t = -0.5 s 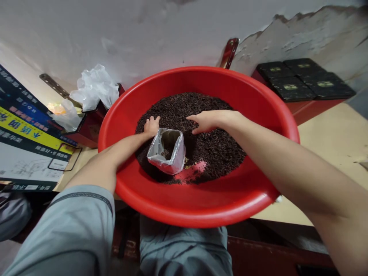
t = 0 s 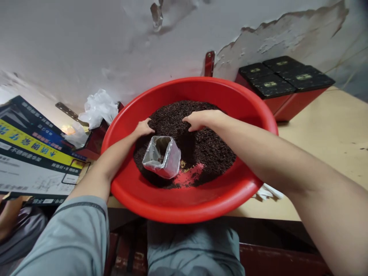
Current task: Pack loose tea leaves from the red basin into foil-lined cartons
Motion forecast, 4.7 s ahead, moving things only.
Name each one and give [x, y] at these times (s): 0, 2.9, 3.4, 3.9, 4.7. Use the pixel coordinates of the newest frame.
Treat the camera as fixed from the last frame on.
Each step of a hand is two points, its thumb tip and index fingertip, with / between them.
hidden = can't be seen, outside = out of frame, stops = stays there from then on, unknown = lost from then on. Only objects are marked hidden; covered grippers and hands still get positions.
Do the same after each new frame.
right hand: [191, 131]/[183, 123] [175, 129]/[172, 126] [177, 128]/[174, 122] unknown

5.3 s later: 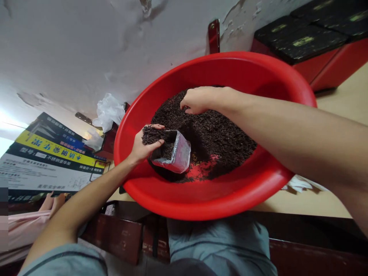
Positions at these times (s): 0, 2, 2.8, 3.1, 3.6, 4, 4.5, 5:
foil-lined red tea carton: [173, 152] [173, 152] [179, 151] [180, 153] [180, 154] [175, 153] stops
handful of dark tea leaves: [152, 136] hidden [162, 134] [170, 147] hidden hidden hidden hidden
left hand: [165, 141]/[158, 130] [168, 135]/[165, 124] [169, 140]/[168, 128] [171, 152]/[178, 147] [175, 157]/[180, 153] [176, 120]/[173, 99] [176, 122]/[178, 103] [175, 121]/[177, 109]
right hand: [187, 113]/[183, 111] [173, 128]/[179, 129] [178, 133]/[179, 140] [182, 135]/[183, 143] [182, 135]/[186, 143] [180, 137]/[191, 144] stops

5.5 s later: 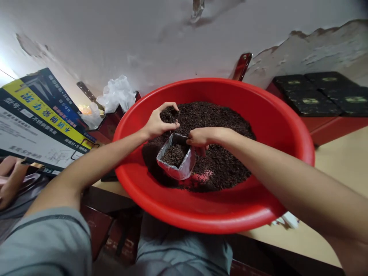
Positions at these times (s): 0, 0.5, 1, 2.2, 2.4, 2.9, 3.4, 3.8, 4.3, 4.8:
handful of dark tea leaves: [169, 116] [172, 141] [170, 147] hidden hidden hidden hidden hidden hidden hidden
left hand: [180, 127]/[177, 112] [181, 149]/[180, 140] [181, 153]/[183, 150] [185, 150]/[185, 143] [186, 158]/[187, 143] [183, 147]/[192, 123] [186, 155]/[189, 127] [181, 118]/[186, 109] [185, 136]/[185, 115] [181, 132]/[184, 120]

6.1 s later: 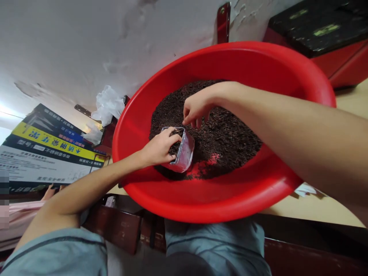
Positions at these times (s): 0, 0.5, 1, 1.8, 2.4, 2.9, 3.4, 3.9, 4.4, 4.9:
left hand: [173, 153]/[181, 144] [174, 156]/[180, 145] [177, 156]/[181, 146] [172, 146]/[184, 136] [175, 141]/[185, 123] [168, 152]/[171, 151] [171, 144]/[181, 145] [174, 144]/[185, 147] [168, 134]/[183, 136] [172, 145]/[185, 143]

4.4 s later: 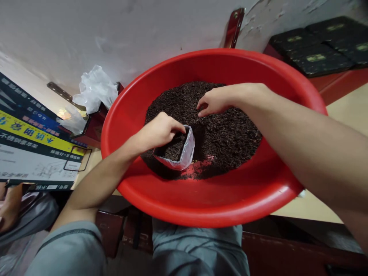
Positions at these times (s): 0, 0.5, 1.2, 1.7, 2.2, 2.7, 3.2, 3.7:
left hand: [171, 130]/[186, 133] [172, 143]/[185, 141] [164, 145]/[165, 152] [178, 145]/[178, 151] [174, 143]/[173, 152] [177, 150]/[175, 150] [176, 139]/[180, 143] [176, 141]/[187, 148]
right hand: [196, 117]/[196, 111] [197, 116]/[197, 110] [198, 116]/[194, 111] [197, 118]/[193, 112] [214, 102]/[214, 105] [202, 104]/[209, 106] [205, 101]/[208, 102] [201, 106]/[204, 103]

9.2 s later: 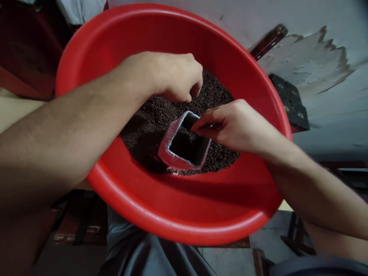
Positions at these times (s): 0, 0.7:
right hand: [200, 130]/[191, 134] [207, 109]/[218, 83]

